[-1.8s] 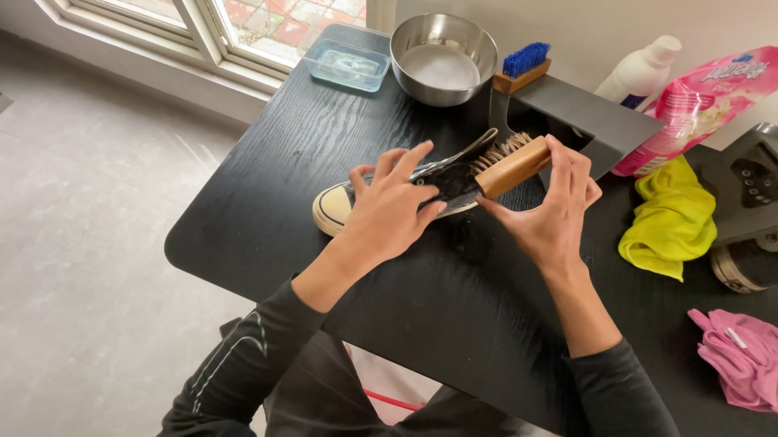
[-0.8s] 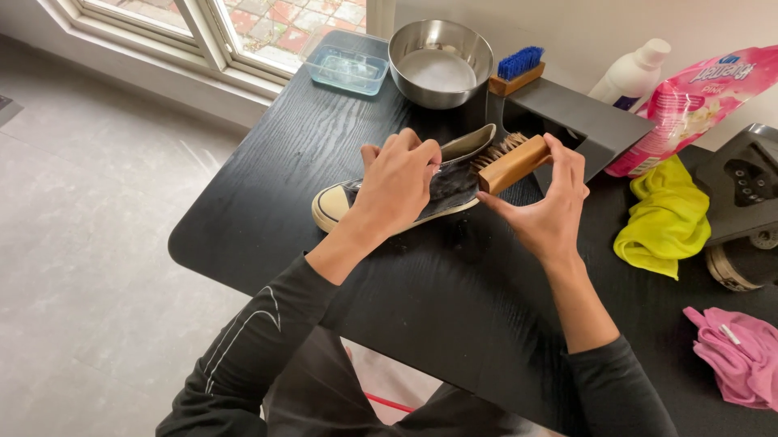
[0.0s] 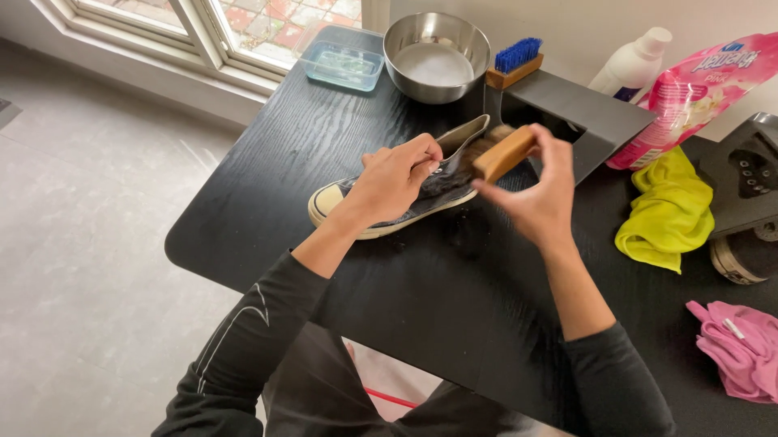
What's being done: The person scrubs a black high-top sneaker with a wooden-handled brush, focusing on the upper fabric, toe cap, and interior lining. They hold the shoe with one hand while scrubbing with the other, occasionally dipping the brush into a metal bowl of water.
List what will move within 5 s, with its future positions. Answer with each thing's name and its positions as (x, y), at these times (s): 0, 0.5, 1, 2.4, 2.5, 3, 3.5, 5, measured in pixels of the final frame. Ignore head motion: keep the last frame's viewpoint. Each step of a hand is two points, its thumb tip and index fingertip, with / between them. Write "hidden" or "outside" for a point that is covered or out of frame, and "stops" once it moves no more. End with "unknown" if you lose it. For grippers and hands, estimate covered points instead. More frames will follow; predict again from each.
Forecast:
black high-top sneaker: (425, 192) (425, 191) (422, 193) (402, 201) (401, 202) (398, 204) (399, 203) (424, 208)
wooden brush with brown bristles: (502, 152) (505, 143) (479, 159) (441, 210) (445, 197) (436, 209) (443, 211) (482, 207)
left hand: (432, 162)/(433, 167) (430, 161)/(432, 166) (429, 160)/(431, 165) (370, 275)/(363, 261) (376, 279)/(366, 265) (388, 284)/(371, 270) (397, 286)/(380, 270) (384, 259)/(362, 206)
right hand: (469, 191)/(529, 126) (466, 185)/(532, 118) (450, 204)/(504, 129) (433, 244)/(454, 174) (433, 235)/(458, 167) (443, 232)/(434, 190) (450, 242)/(446, 210) (477, 228)/(494, 196)

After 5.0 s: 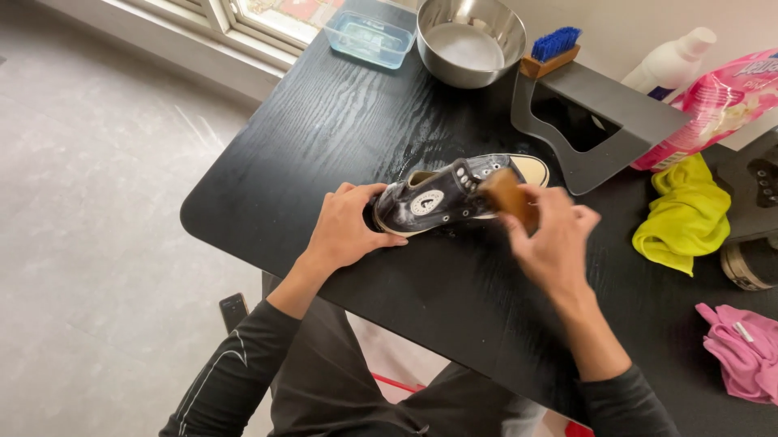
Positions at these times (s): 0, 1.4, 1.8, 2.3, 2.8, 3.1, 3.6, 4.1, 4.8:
black high-top sneaker: (453, 194) (438, 187) (430, 189) (438, 173) (449, 188) stops
wooden brush with brown bristles: (511, 198) (466, 175) (453, 179) (436, 181) (494, 167) (466, 180) (503, 182) (488, 189) (489, 173)
left hand: (410, 243)/(388, 188) (419, 243)/(390, 198) (420, 240)/(390, 192) (414, 240)/(387, 197) (417, 245)/(390, 196) (413, 243)/(389, 194) (414, 247)/(390, 200) (420, 250)/(389, 207) (421, 249)/(389, 209)
right hand: (504, 219)/(525, 188) (455, 202)/(471, 164) (448, 209)/(458, 172) (430, 211)/(445, 175) (479, 189)/(503, 155) (474, 204)/(480, 167) (494, 202)/(513, 166) (467, 201)/(490, 174) (464, 201)/(490, 166)

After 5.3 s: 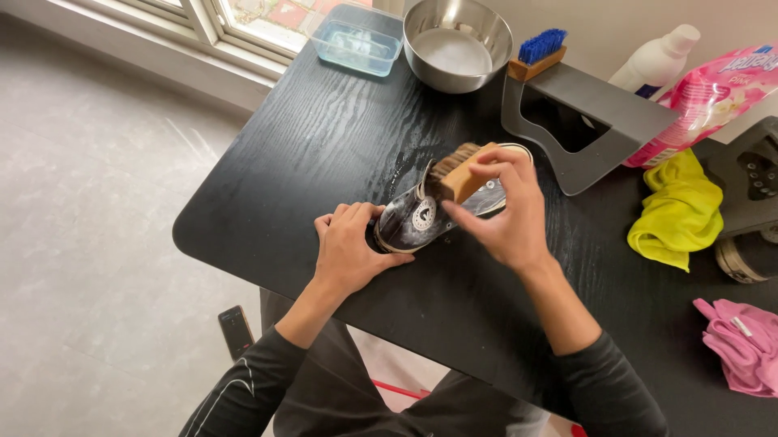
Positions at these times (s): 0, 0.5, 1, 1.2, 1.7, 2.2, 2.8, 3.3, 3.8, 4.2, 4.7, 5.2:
wooden brush with brown bristles: (463, 172) (457, 176) (443, 187) (453, 200) (475, 177) (493, 180) (496, 202) (443, 234) (477, 218) (484, 190) (514, 170) (502, 189)
right hand: (444, 211)/(468, 175) (439, 221)/(459, 182) (435, 235)/(452, 190) (448, 244)/(460, 200) (455, 218)/(498, 144) (473, 221)/(494, 174) (469, 235)/(489, 194) (426, 272)/(452, 222) (460, 255)/(495, 204) (475, 219)/(500, 183) (491, 197)/(521, 163) (476, 218)/(516, 201)

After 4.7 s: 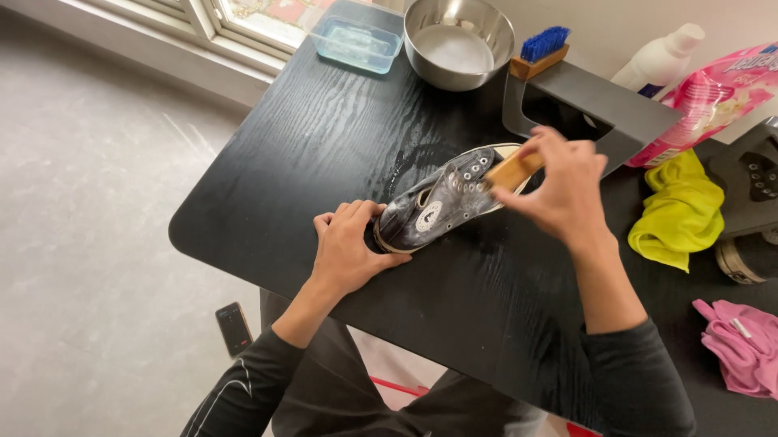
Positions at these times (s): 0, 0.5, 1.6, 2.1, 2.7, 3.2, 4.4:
black high-top sneaker: (449, 197) (448, 196) (455, 184) (452, 181) (452, 186) (451, 192) (445, 202)
wooden brush with brown bristles: (514, 169) (502, 188) (429, 217) (433, 214) (440, 222) (458, 223) (483, 224)
left hand: (413, 258)/(384, 216) (414, 259)/(382, 217) (414, 259)/(382, 218) (416, 260)/(382, 217) (413, 259)/(382, 217) (413, 259)/(384, 216) (414, 284)/(383, 248)
right hand: (491, 195)/(522, 162) (476, 217)/(517, 200) (421, 262)/(477, 234) (427, 261)/(479, 229) (436, 268)/(479, 235) (445, 263)/(488, 238) (464, 272)/(508, 250)

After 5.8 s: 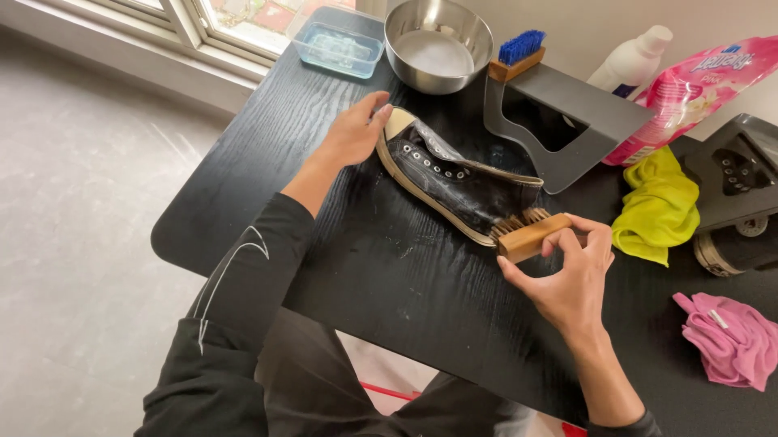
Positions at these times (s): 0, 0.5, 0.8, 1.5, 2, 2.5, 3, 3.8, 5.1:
black high-top sneaker: (458, 182) (462, 194) (458, 188) (459, 182) (452, 183) (449, 195) (454, 195) (455, 194) (456, 182)
wooden brush with brown bristles: (531, 234) (489, 229) (510, 205) (444, 197) (478, 201) (525, 197) (534, 199) (531, 201) (498, 180)
left hand: (389, 107)/(387, 98) (384, 228)/(374, 181) (399, 245)/(375, 199) (407, 250)/(384, 203) (420, 250)/(396, 217) (505, 141)/(490, 125) (477, 135)/(468, 135) (470, 140)/(477, 143) (470, 137)/(490, 126)
right hand: (500, 264)/(550, 258) (468, 257)/(513, 247) (479, 236)/(520, 222) (442, 221)/(449, 186) (481, 223)/(492, 185) (530, 211)/(540, 183) (537, 214)/(548, 186) (536, 212)/(550, 183) (486, 205)/(522, 161)

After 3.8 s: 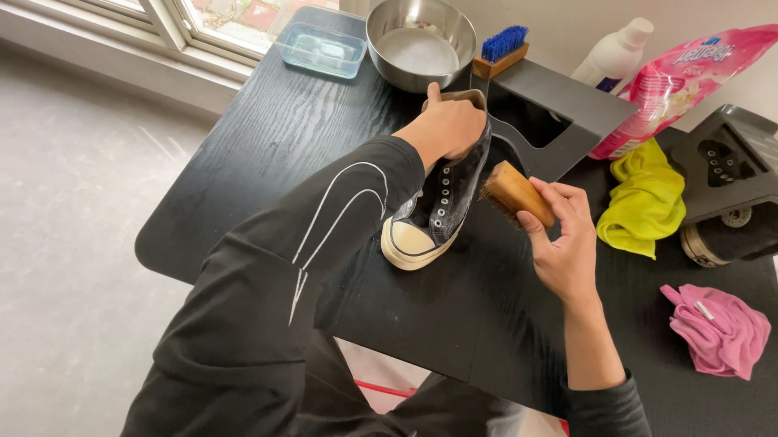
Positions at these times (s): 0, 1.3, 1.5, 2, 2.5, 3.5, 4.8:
black high-top sneaker: (444, 191) (441, 179) (441, 175) (428, 164) (423, 211) (437, 184) (447, 194)
wooden brush with brown bristles: (517, 197) (482, 177) (505, 131) (461, 15) (315, 6) hidden (459, 166)
left hand: (457, 136)/(464, 138) (453, 134)/(473, 122) (445, 126)/(463, 119) (435, 117)/(416, 129) (431, 137)/(450, 129) (436, 136)/(429, 148) (424, 134)/(432, 140)
right hand: (522, 208)/(535, 178) (472, 202)/(506, 157) (478, 156)/(514, 115) (452, 52)/outside (336, 17)/(326, 6) unknown

